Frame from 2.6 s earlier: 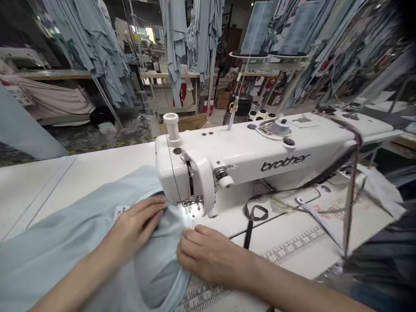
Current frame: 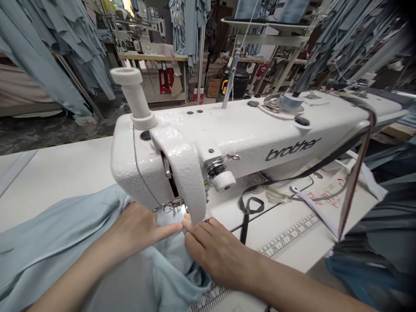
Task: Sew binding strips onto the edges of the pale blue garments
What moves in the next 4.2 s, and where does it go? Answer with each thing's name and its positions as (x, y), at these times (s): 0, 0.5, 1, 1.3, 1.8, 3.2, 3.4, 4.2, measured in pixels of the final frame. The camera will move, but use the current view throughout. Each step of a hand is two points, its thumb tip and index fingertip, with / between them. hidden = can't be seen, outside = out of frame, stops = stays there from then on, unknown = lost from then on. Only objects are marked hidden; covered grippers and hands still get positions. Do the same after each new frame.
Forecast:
pale blue garment: (98, 247) (98, 253) (91, 251) (82, 257) (85, 257) (72, 271) (68, 282) (80, 267)
left hand: (178, 222)/(162, 224) (180, 218)/(160, 218) (179, 216)/(168, 206) (172, 215)/(166, 207) (174, 234)/(179, 225) unknown
right hand: (194, 241)/(189, 247) (194, 236)/(188, 244) (197, 234)/(189, 243) (195, 241)/(189, 245) (198, 246)/(192, 245) (183, 266)/(183, 267) outside/(196, 298) (221, 300)/(205, 288)

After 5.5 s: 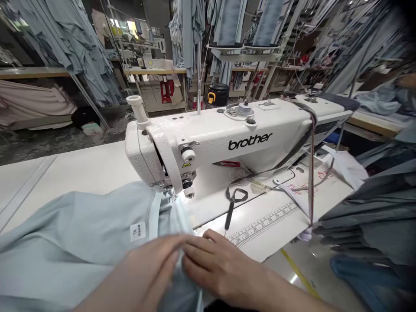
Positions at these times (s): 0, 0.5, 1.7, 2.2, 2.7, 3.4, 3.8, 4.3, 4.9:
pale blue garment: (94, 243) (99, 235) (97, 222) (92, 224) (98, 233) (95, 226) (96, 217) (97, 240) (94, 231)
right hand: (190, 272)/(186, 265) (203, 259)/(192, 253) (192, 232)/(187, 237) (185, 221)/(182, 227) (188, 267)/(190, 265) (193, 245)/(188, 246) (189, 229)/(187, 235) (191, 279)/(190, 273) (196, 251)/(191, 253)

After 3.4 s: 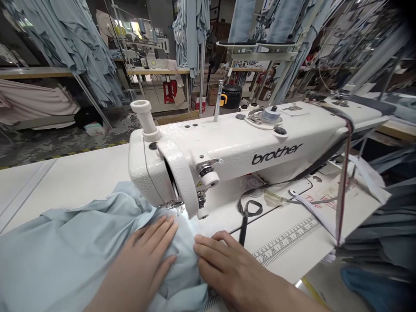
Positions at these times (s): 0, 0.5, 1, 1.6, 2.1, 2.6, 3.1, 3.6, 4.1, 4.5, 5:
pale blue garment: (91, 250) (93, 239) (92, 271) (90, 257) (89, 237) (95, 259) (100, 257) (97, 249) (101, 240) (97, 245) (94, 243)
left hand: (174, 253)/(180, 226) (167, 242)/(174, 233) (188, 297)/(201, 255) (178, 269)/(187, 241) (171, 233)/(176, 220) (184, 277)/(188, 249) (179, 284)/(187, 255) (173, 250)/(181, 230) (169, 245)/(179, 226) (176, 250)/(182, 226) (169, 234)/(175, 215)
right hand: (205, 272)/(198, 271) (198, 249)/(195, 255) outside/(202, 307) (210, 283)/(202, 281) (196, 243)/(191, 249) (198, 289)/(192, 276) (211, 299)/(204, 287) (205, 265)/(199, 264) (196, 250)/(193, 252) (200, 249)/(195, 257) (199, 236)/(189, 245)

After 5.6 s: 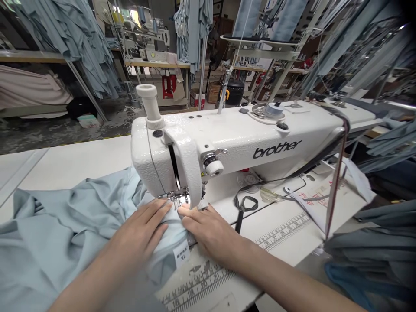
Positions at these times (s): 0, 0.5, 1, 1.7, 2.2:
pale blue garment: (81, 236) (80, 242) (23, 307) outside outside
black scissors on a ribbon tether: (242, 212) (242, 212) (242, 212) (242, 212) outside
left hand: (167, 224)/(173, 206) (181, 250)/(173, 249) outside unknown
right hand: (197, 226)/(180, 228) (193, 229)/(179, 232) (209, 274)/(180, 278) (266, 242)/(242, 240) outside

